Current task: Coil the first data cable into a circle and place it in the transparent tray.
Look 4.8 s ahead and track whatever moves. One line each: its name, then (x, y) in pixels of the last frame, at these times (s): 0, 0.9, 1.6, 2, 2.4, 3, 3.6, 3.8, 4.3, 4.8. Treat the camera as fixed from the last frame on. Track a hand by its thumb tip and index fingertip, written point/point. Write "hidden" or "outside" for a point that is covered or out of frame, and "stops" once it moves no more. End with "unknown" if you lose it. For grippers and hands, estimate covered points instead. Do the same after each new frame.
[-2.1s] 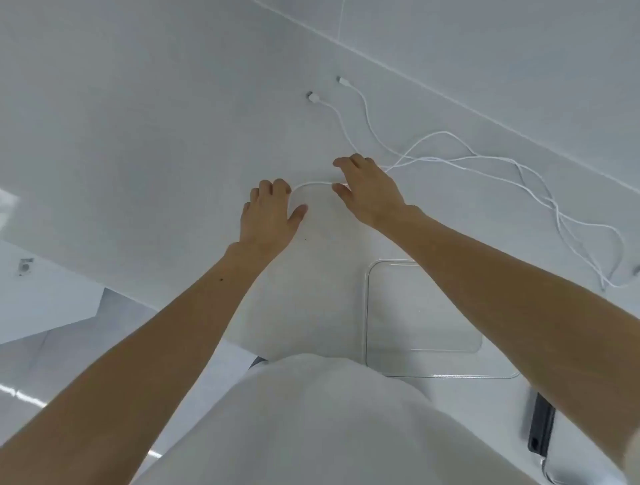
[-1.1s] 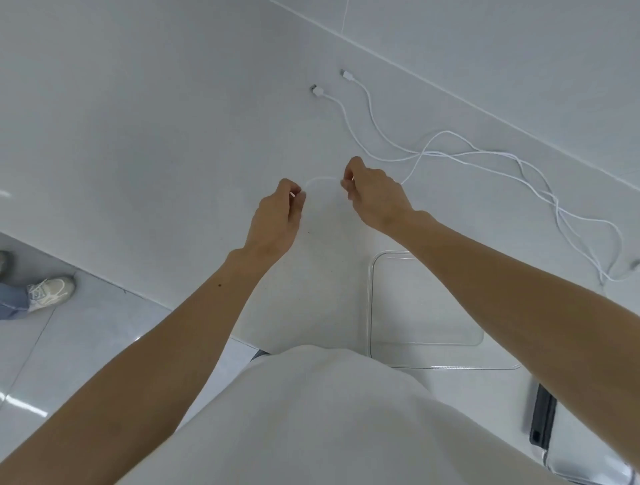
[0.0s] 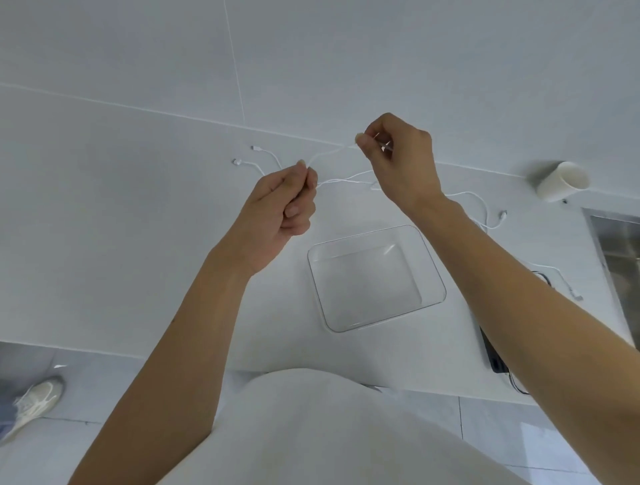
white data cable: (350, 148) (390, 164) (433, 126) (448, 123) (458, 122) (414, 164) (408, 176) (411, 179) (446, 174) (455, 148)
left hand: (304, 166)/(315, 191) (382, 82)/(410, 80) (432, 115)/(450, 131) (474, 141)/(511, 174) (524, 138)/(557, 174) (466, 119)/(491, 108) (430, 114)/(494, 110) (423, 113)/(509, 145) (512, 139)/(538, 181) (541, 141)/(585, 154)
right hand: (364, 134)/(368, 145) (422, 177)/(421, 188) (507, 112)/(501, 132) (529, 83)/(524, 102) (515, 88)/(517, 111) (453, 174)/(448, 196) (482, 193)/(487, 212) (518, 160)/(524, 180) (550, 94)/(549, 113) (518, 114)/(521, 134)

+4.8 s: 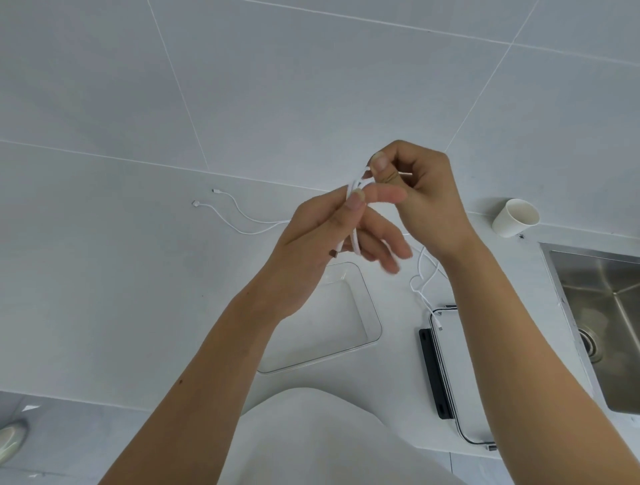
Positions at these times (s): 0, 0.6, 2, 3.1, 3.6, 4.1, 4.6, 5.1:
white data cable: (354, 192) (324, 192) (334, 236) (299, 193) (289, 196) (298, 233) (346, 248) (341, 254)
left hand: (354, 190)/(400, 201) (298, 164)/(339, 153) (331, 197)/(373, 247) (270, 163)/(313, 157) (250, 158)/(303, 147) (288, 185)/(347, 215) (336, 204)/(393, 248) (356, 210)/(370, 258)
right hand: (372, 164)/(370, 182) (336, 218)/(331, 240) (360, 182)/(369, 188) (331, 233)/(328, 249) (338, 244)/(338, 254) (368, 213)/(381, 224) (374, 164)/(382, 176) (376, 164)/(375, 193)

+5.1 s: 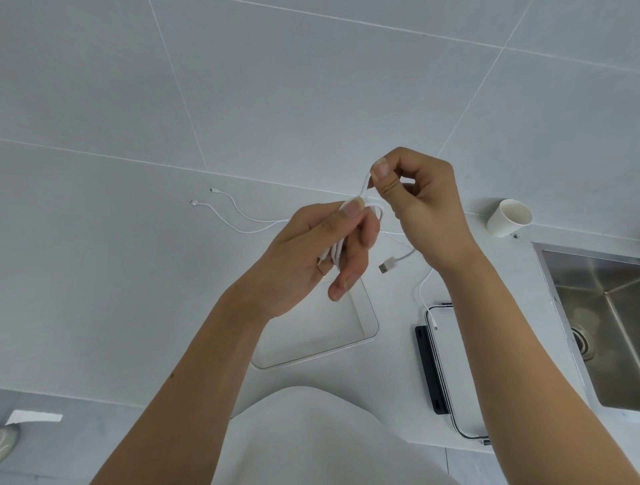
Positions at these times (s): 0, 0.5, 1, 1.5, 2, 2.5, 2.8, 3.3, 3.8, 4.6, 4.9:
white data cable: (339, 245) (311, 209) (299, 201) (289, 181) (330, 239) (353, 229) (356, 221) (354, 230) (359, 233) (348, 228) (349, 234)
left hand: (354, 202)/(367, 248) (289, 164)/(343, 156) (281, 167)/(305, 155) (300, 180)/(304, 161) (312, 187)/(369, 250) (345, 214)/(363, 269) (343, 209)/(357, 252) (329, 199)/(331, 233) (338, 198)/(339, 236) (330, 200)/(330, 226) (336, 207)/(339, 234)
right hand: (373, 159)/(372, 186) (345, 203)/(339, 228) (323, 236)/(328, 252) (329, 252)/(342, 271) (347, 215)/(357, 236) (358, 194)/(360, 210) (359, 194)/(355, 214) (371, 201)/(353, 212) (374, 205)/(367, 212) (359, 232)/(349, 214) (392, 220)/(381, 214)

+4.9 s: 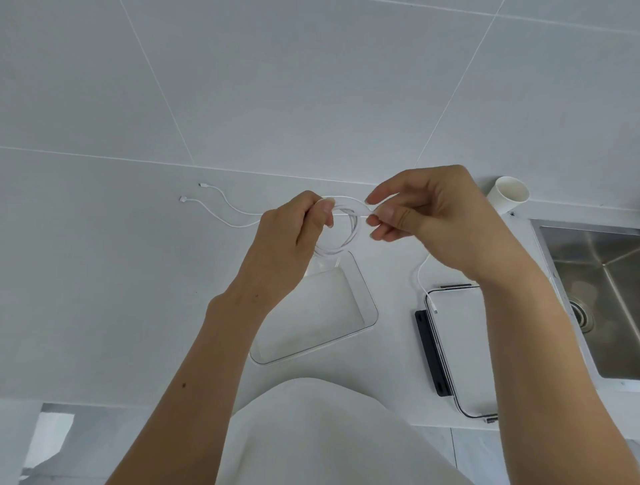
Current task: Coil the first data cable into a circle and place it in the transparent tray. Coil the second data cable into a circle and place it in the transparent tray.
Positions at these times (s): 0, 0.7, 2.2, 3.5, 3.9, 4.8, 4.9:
white data cable: (340, 225) (332, 222) (284, 286) (271, 300) (270, 296) (269, 303) (269, 303)
left hand: (324, 198)/(329, 226) (303, 193)/(326, 204) (260, 292)/(269, 278) (270, 303)/(251, 287) (270, 295)/(257, 281) (248, 232)/(247, 222) (238, 226)/(237, 216)
right hand: (384, 207)/(372, 202) (366, 200)/(365, 187) (296, 281)/(296, 281) (286, 301)/(280, 294) (301, 291)/(298, 280) (291, 221)/(283, 214) (280, 215)/(274, 206)

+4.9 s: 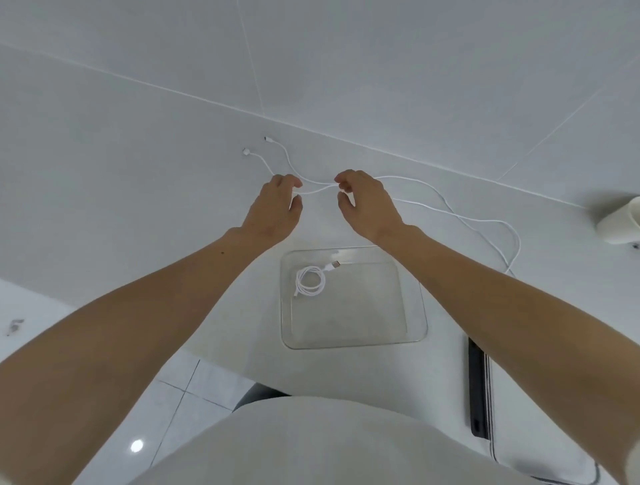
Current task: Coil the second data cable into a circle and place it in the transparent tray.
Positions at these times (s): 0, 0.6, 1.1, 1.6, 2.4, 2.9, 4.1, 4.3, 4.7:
white data cable: (425, 206) (425, 206) (412, 211) (412, 220) (349, 169) (390, 156) (374, 205) (365, 206) (390, 186)
left hand: (296, 197)/(297, 185) (273, 181)/(278, 166) (268, 185)/(270, 174) (270, 190)/(260, 191) (297, 180)/(294, 194) (385, 219)/(374, 245) (363, 160)/(409, 141) (337, 148)/(376, 123) (350, 174)/(383, 149)
right hand: (344, 194)/(338, 182) (297, 188)/(300, 178) (294, 193)/(298, 187) (297, 200)/(300, 202) (344, 152)/(342, 156) (438, 139)/(431, 142) (387, 244)/(380, 262) (368, 262)/(371, 281) (404, 246)/(405, 272)

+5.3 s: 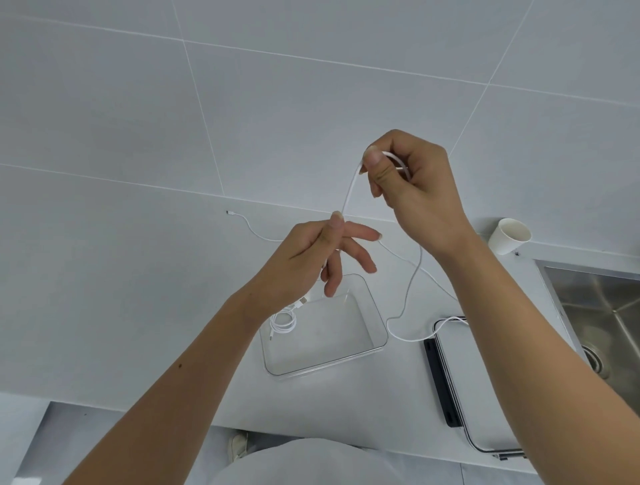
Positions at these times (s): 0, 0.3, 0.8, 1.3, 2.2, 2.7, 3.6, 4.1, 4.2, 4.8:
white data cable: (352, 185) (341, 183) (307, 207) (301, 195) (335, 228) (327, 235) (293, 188) (331, 208) stops
left hand: (337, 212)/(377, 236) (330, 191)/(376, 234) (287, 158)/(351, 164) (273, 161)/(301, 149) (324, 191)/(374, 251) (328, 196)/(349, 240) (264, 144)/(308, 143) (324, 154)/(353, 219) (327, 159)/(357, 231) (322, 163)/(351, 205)
right hand: (365, 147)/(363, 171) (355, 145)/(356, 171) (328, 205)/(328, 229) (323, 241)/(329, 258) (339, 182)/(348, 198) (334, 186)/(341, 205) (331, 227)/(335, 246) (348, 197)/(352, 212) (345, 193)/(352, 206) (345, 190)/(347, 206)

